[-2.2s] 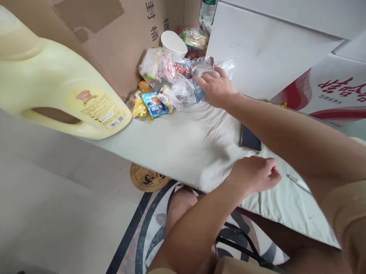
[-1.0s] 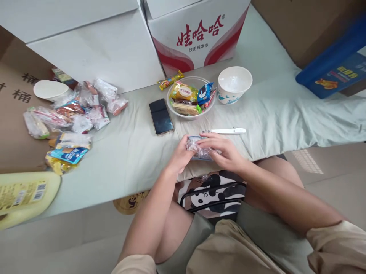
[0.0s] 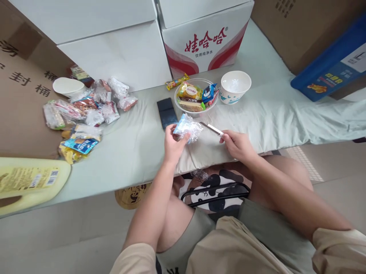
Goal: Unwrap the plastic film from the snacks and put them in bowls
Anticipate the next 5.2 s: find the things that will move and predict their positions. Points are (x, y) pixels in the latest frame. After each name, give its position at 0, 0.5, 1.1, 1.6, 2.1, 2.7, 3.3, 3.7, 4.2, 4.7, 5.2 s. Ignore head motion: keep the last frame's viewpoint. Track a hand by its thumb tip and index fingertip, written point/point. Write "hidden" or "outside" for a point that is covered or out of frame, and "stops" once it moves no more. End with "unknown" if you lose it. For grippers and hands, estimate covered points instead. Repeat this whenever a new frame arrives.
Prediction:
light blue snack packet: (185, 127) (189, 132) (189, 138) (193, 144) (204, 138) (199, 146) (198, 69) (199, 72) (202, 82) stops
clear plastic film: (189, 129) (190, 132) (198, 140) (189, 154) (195, 147) (172, 138) (186, 144) (179, 142) (184, 143) (197, 141) (185, 141)
white utility knife: (216, 130) (221, 124) (224, 121) (229, 123) stops
left hand: (191, 134)/(178, 127) (193, 137)/(179, 124) (171, 133)/(167, 129) (183, 145)/(176, 137) (175, 128)/(169, 136) (159, 126)/(156, 134) (157, 128)/(155, 134) (156, 127)/(153, 134) (164, 128)/(163, 133) (177, 141)/(174, 146) (157, 137)/(155, 140)
right hand: (220, 135)/(217, 139) (225, 127)/(222, 123) (232, 126)/(224, 125) (201, 164)/(196, 163) (209, 146)/(205, 129) (198, 155)/(190, 144) (197, 67)/(201, 62) (196, 66)/(207, 72) (200, 151)/(193, 140) (218, 152)/(209, 151) (214, 151)/(210, 153)

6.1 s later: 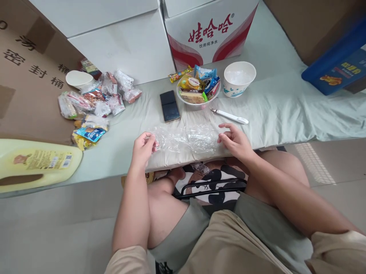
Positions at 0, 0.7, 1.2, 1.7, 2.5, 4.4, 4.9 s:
clear plastic film: (186, 139) (184, 142) (210, 158) (199, 137) (197, 137) hidden (248, 72)
white utility knife: (230, 116) (230, 116) (230, 116) (230, 116) (230, 116) (234, 107) (229, 110)
left hand: (156, 136)/(154, 140) (155, 136)/(153, 132) (184, 133)/(178, 122) (195, 131)/(194, 128) (193, 131)/(190, 129) (239, 79)/(243, 79) (248, 60)/(244, 66)
right hand: (217, 135)/(216, 129) (213, 147)/(210, 130) (201, 145)/(203, 145) (206, 133)/(202, 128) (206, 124)/(209, 107) (249, 93)/(243, 98) (242, 100)/(239, 105)

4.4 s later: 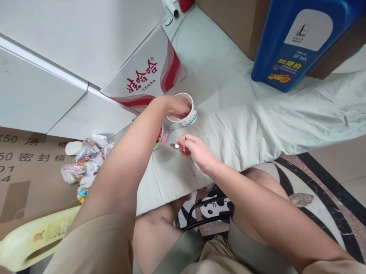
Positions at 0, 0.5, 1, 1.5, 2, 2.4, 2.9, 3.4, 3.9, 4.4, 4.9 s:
white utility knife: (183, 148) (182, 149) (187, 156) (187, 156) (187, 156) (189, 148) (187, 162) (206, 134) stops
blue and yellow cookie packet bundle: hidden hidden hidden (76, 193) (169, 170) (175, 171) (155, 168) (153, 177) (162, 177) (166, 178) (173, 173)
clear plastic film: hidden hidden hidden (75, 194) (167, 167) (177, 170) (157, 167) (149, 174) (161, 180) (166, 189) (167, 184)
left hand: (186, 109)/(192, 106) (172, 105)/(175, 107) (81, 183)/(82, 181) (75, 195)/(79, 191) (173, 180)/(171, 167) (176, 178)/(168, 166) (160, 172)/(149, 165) (137, 174)/(142, 172) (141, 183)/(146, 182) (155, 188)/(156, 183) (159, 196)/(158, 179)
right hand: (180, 142)/(179, 145) (179, 147)/(180, 151) (155, 204)/(165, 207) (157, 204)/(166, 207) (177, 175)/(173, 168) (189, 153)/(191, 150) (181, 172)/(183, 171) (167, 186)/(165, 176) (180, 175)/(182, 175) (176, 184)/(166, 172) (167, 181)/(167, 163)

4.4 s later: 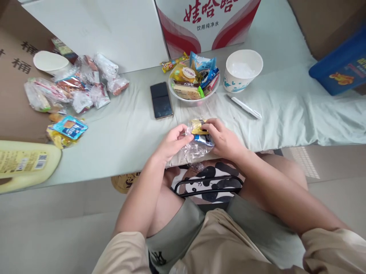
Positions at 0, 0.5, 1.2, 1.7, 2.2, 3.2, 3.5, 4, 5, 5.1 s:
blue and yellow cookie packet bundle: (201, 133) (210, 131) (204, 92) (201, 69) stops
clear plastic film: (196, 145) (200, 140) (187, 134) (187, 137) (186, 131) (196, 131) (191, 131) (194, 130) (207, 162) (215, 169)
left hand: (195, 136)/(189, 135) (199, 145)/(198, 128) (167, 123)/(165, 126) (166, 122)/(164, 126) (168, 128)/(161, 112) (163, 134)/(161, 134) (159, 123)/(156, 125) (162, 122)/(159, 125) (178, 132)/(179, 124) (184, 137)/(185, 127)
right hand: (206, 143)/(199, 129) (205, 136)/(204, 119) unknown

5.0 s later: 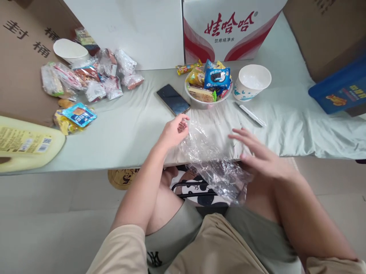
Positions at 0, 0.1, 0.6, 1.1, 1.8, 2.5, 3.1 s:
clear plastic film: (213, 161) (222, 167) (210, 139) (210, 140) (208, 133) (206, 138) (213, 127)
left hand: (188, 131)/(190, 123) (195, 135)/(196, 125) (209, 136)/(206, 133) (199, 136)/(194, 140) (197, 132)/(195, 124) (191, 125)/(192, 131) (209, 136)/(204, 126)
right hand: (230, 163)/(223, 138) (225, 152)/(222, 129) (218, 131)/(216, 127) (227, 135)/(217, 132) (218, 131)/(226, 113) (232, 130)/(223, 133) (218, 135)/(223, 137)

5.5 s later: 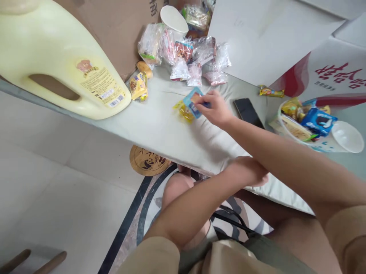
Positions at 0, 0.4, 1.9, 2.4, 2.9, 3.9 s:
flat blue snack pouch: (196, 102) (347, 174) hidden hidden (261, 150) (333, 151)
yellow translucent snack packet: (185, 111) (207, 113) (191, 112) (127, 66) (134, 70) (134, 70)
right hand: (196, 106)/(194, 105) (298, 169)/(318, 160) (200, 117)/(184, 108) (132, 59)/(128, 62) (175, 75)/(157, 50) (312, 173)/(299, 170)

